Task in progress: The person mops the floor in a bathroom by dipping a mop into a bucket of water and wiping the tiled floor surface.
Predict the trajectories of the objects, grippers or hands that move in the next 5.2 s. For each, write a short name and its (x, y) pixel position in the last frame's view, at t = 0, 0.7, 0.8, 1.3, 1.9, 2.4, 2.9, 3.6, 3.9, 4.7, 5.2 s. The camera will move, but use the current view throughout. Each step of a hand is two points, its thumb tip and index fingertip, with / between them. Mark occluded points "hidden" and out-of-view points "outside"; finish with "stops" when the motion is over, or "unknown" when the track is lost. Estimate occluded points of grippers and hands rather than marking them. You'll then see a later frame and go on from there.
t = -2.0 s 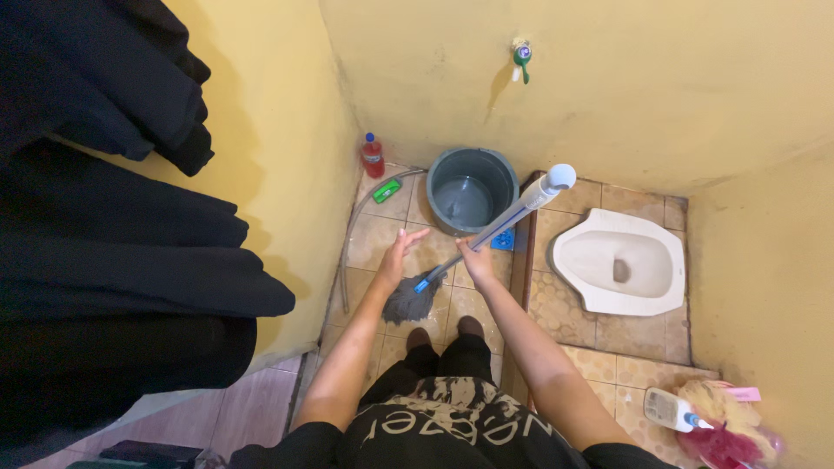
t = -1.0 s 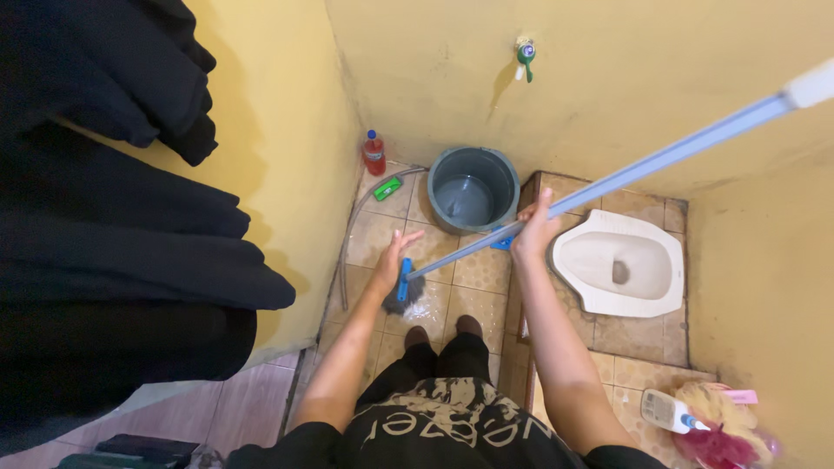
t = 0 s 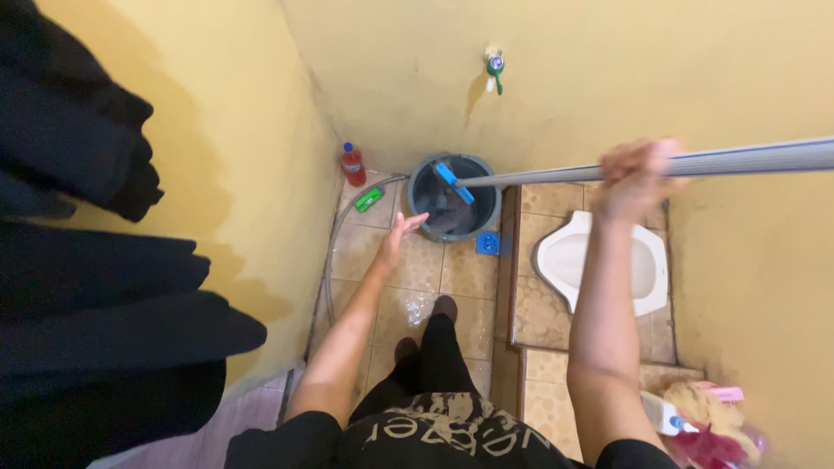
grey string mop with blue-striped handle: (563, 175) (514, 130) (512, 134) (560, 48) (507, 131) (540, 88) (531, 83) (505, 114) (507, 134) (558, 154) (506, 184)
left hand: (397, 214)/(426, 215) (434, 145)/(458, 150) (435, 138)/(459, 144) (423, 110)/(448, 121) (425, 104)/(449, 119) (424, 100)/(446, 116) (424, 106)/(448, 120) (408, 111)/(430, 124) (419, 107)/(438, 122) (471, 116)/(482, 123) (492, 127)/(496, 139)
right hand: (665, 140)/(645, 167) (517, 106)/(520, 117) (513, 112)/(515, 125) outside/(618, 16) (515, 116)/(516, 124) (576, 48)/(570, 70) (551, 50)/(557, 59) (511, 96)/(513, 112) (474, 117)/(479, 130) (700, 71)/(650, 58) (495, 125)/(469, 121)

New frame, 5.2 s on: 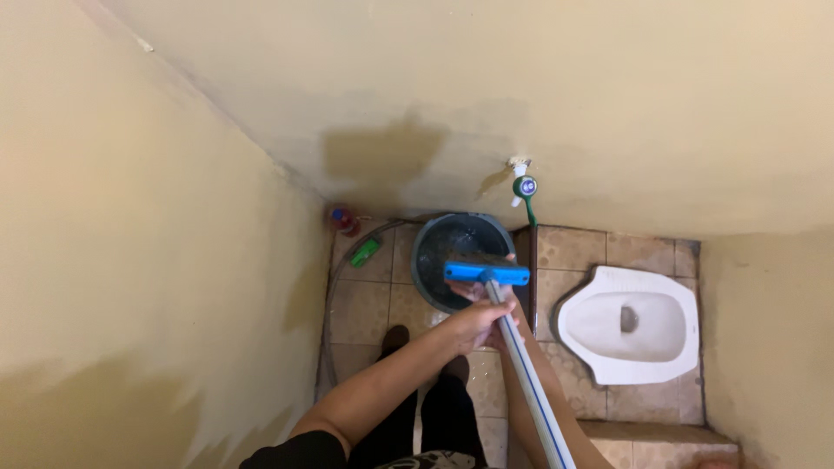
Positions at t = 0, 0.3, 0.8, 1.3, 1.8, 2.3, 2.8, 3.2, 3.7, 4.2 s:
grey string mop with blue-striped handle: (524, 365) (524, 369) (491, 375) (462, 375) (440, 362) (446, 381) outside outside outside outside
left hand: (509, 301)/(514, 313) (515, 306)/(518, 328) (439, 232)/(485, 254) (486, 223)/(486, 219) (488, 236)/(493, 231) (498, 227)/(486, 204) (499, 378)/(520, 374) (512, 462)/(534, 451) outside outside
right hand: (511, 256)/(479, 253) (503, 247)/(469, 236) (508, 265)/(466, 240) (489, 268)/(450, 259) (447, 255)/(441, 265) (467, 271)/(457, 271) (508, 392)/(515, 366) outside outside outside

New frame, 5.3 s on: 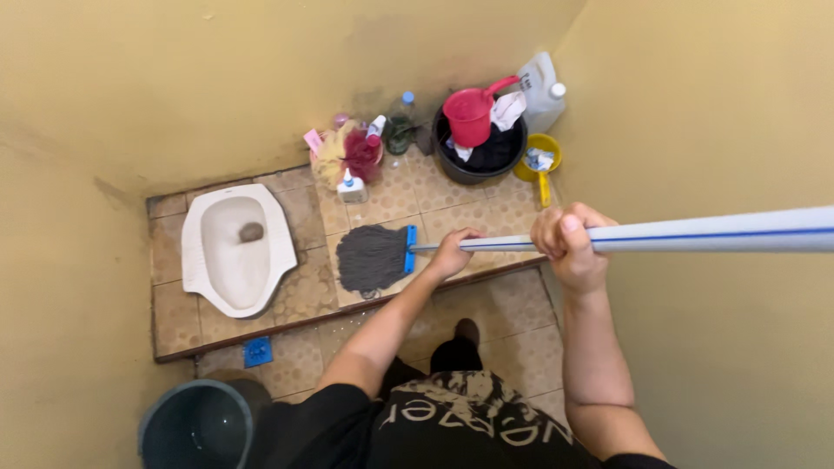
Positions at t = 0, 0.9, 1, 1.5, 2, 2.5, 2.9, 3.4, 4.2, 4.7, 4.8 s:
grey string mop with blue-striped handle: (524, 244) (594, 212) (569, 216) (619, 216) (594, 227) (599, 234) (677, 232) (648, 229) (570, 218) (674, 213) (686, 218)
left hand: (475, 245)/(483, 238) (502, 230)/(498, 225) (474, 226)/(473, 223) (542, 208)/(544, 206) (498, 238)/(497, 230) (497, 259)/(490, 253) (593, 230)/(590, 225) (551, 213)/(552, 203) (500, 197)/(504, 187) (589, 206)/(590, 200) (603, 209)/(600, 208)
right hand: (570, 223)/(572, 246) (749, 176)/(710, 191) (694, 184)/(668, 199) (767, 197)/(754, 220) (744, 191)/(714, 219) (726, 183)/(713, 206) outside (803, 228)/(777, 242) (645, 214)/(637, 224) (779, 193)/(776, 210) (799, 198)/(794, 215)

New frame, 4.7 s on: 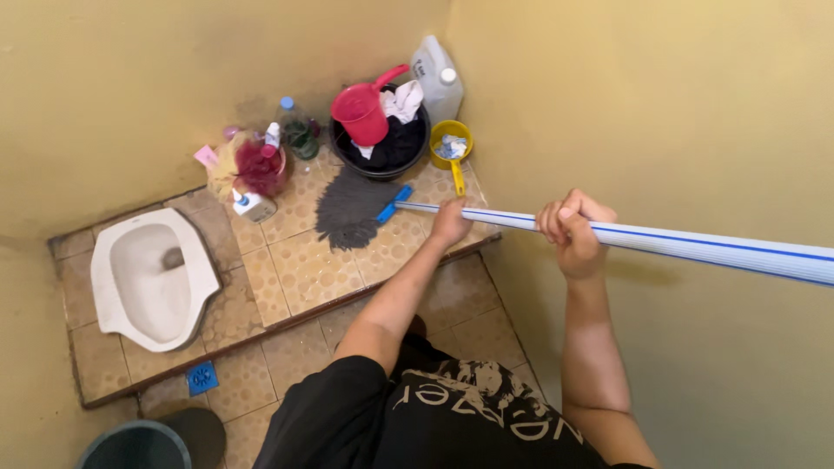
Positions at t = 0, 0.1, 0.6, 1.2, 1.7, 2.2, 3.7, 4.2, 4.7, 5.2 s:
grey string mop with blue-striped handle: (524, 221) (532, 226) (519, 252) (463, 271) (591, 257) (583, 259) (505, 256) (540, 249) (447, 251) (484, 218)
left hand: (470, 214)/(471, 207) (482, 216)/(480, 215) (457, 257)/(450, 253) (425, 270)/(420, 264) (554, 247)/(564, 243) (541, 234)/(549, 228) (464, 249)/(466, 245) (494, 243)/(496, 238) (400, 245)/(404, 242) (450, 212)/(457, 205)
right hand: (567, 209)/(570, 226) (581, 215)/(582, 232) (599, 232)/(596, 248) (504, 253)/(498, 270) (651, 244)/(640, 265) (637, 253)/(624, 270) (543, 244)/(545, 260) (589, 239)/(585, 251) (475, 238)/(474, 252) (511, 201)/(510, 219)

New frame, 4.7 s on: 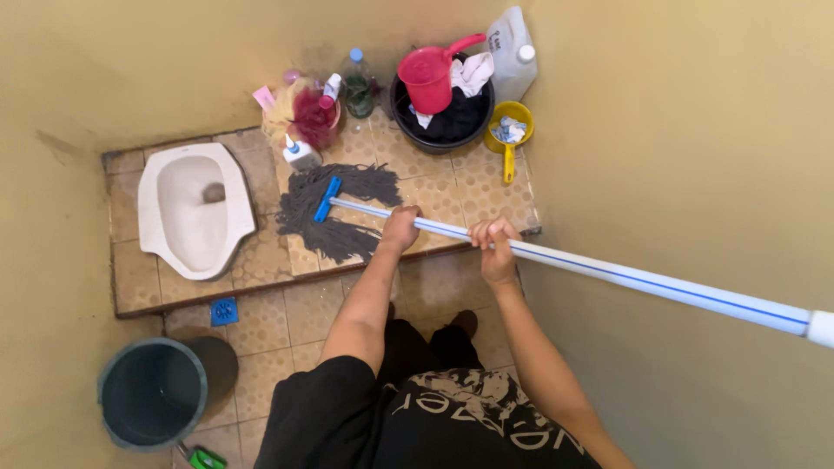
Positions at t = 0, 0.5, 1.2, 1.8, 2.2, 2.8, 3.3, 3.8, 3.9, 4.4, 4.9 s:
grey string mop with blue-striped handle: (464, 234) (508, 206) (480, 200) (548, 232) (478, 244) (625, 262) (544, 268) (517, 261) (535, 268) (626, 313) (600, 299)
left hand: (416, 221)/(421, 219) (474, 195)/(482, 189) (440, 183)/(444, 173) (499, 232)/(505, 227) (430, 246)/(435, 237) (567, 241)/(574, 236) (456, 261)/(461, 254) (459, 238)/(464, 230) (481, 237)/(486, 228) (573, 268)/(584, 268) (537, 259)/(542, 260)
right hand: (496, 225)/(492, 239) (541, 192)/(537, 210) (511, 189)/(506, 204) (605, 210)/(600, 230) (516, 226)/(519, 241) (688, 261)/(687, 266) (623, 262)/(616, 274) (573, 266)/(571, 280) (590, 281)/(588, 291) (710, 350)/(702, 366) (689, 330)/(677, 342)

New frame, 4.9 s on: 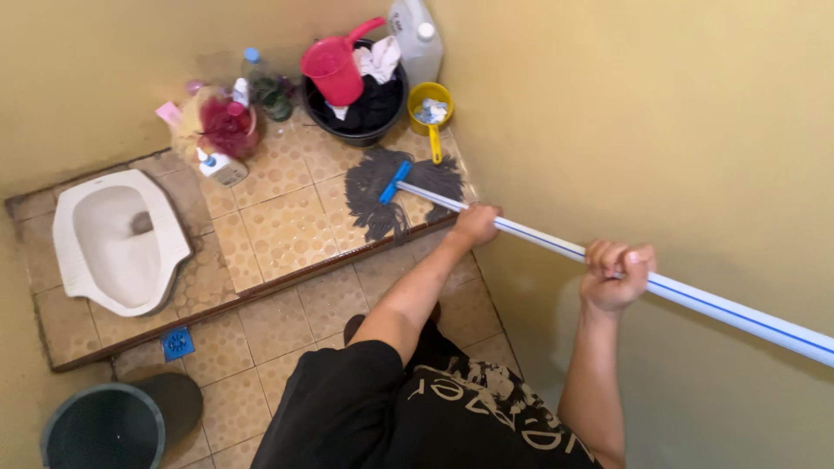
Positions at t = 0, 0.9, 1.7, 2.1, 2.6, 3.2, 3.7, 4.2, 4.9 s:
grey string mop with blue-striped handle: (558, 245) (421, 225) (589, 230) (576, 246) (451, 237) (428, 270) (494, 314) (587, 354) (560, 312)
left hand: (496, 223)/(501, 223) (364, 235)/(366, 230) (539, 218)/(547, 212) (516, 245)/(522, 241) (403, 244)/(411, 236) (383, 258)/(390, 253) (425, 280)/(434, 271) (523, 307)/(537, 304) (516, 278)/(524, 262)
right hand: (636, 250)/(628, 265) (448, 208)/(455, 220) (663, 224)/(663, 248) (667, 227)/(660, 253) (492, 213)/(496, 230) (467, 262)/(466, 279) (584, 350)/(552, 349) (695, 418)/(656, 410) (611, 333)/(600, 339)

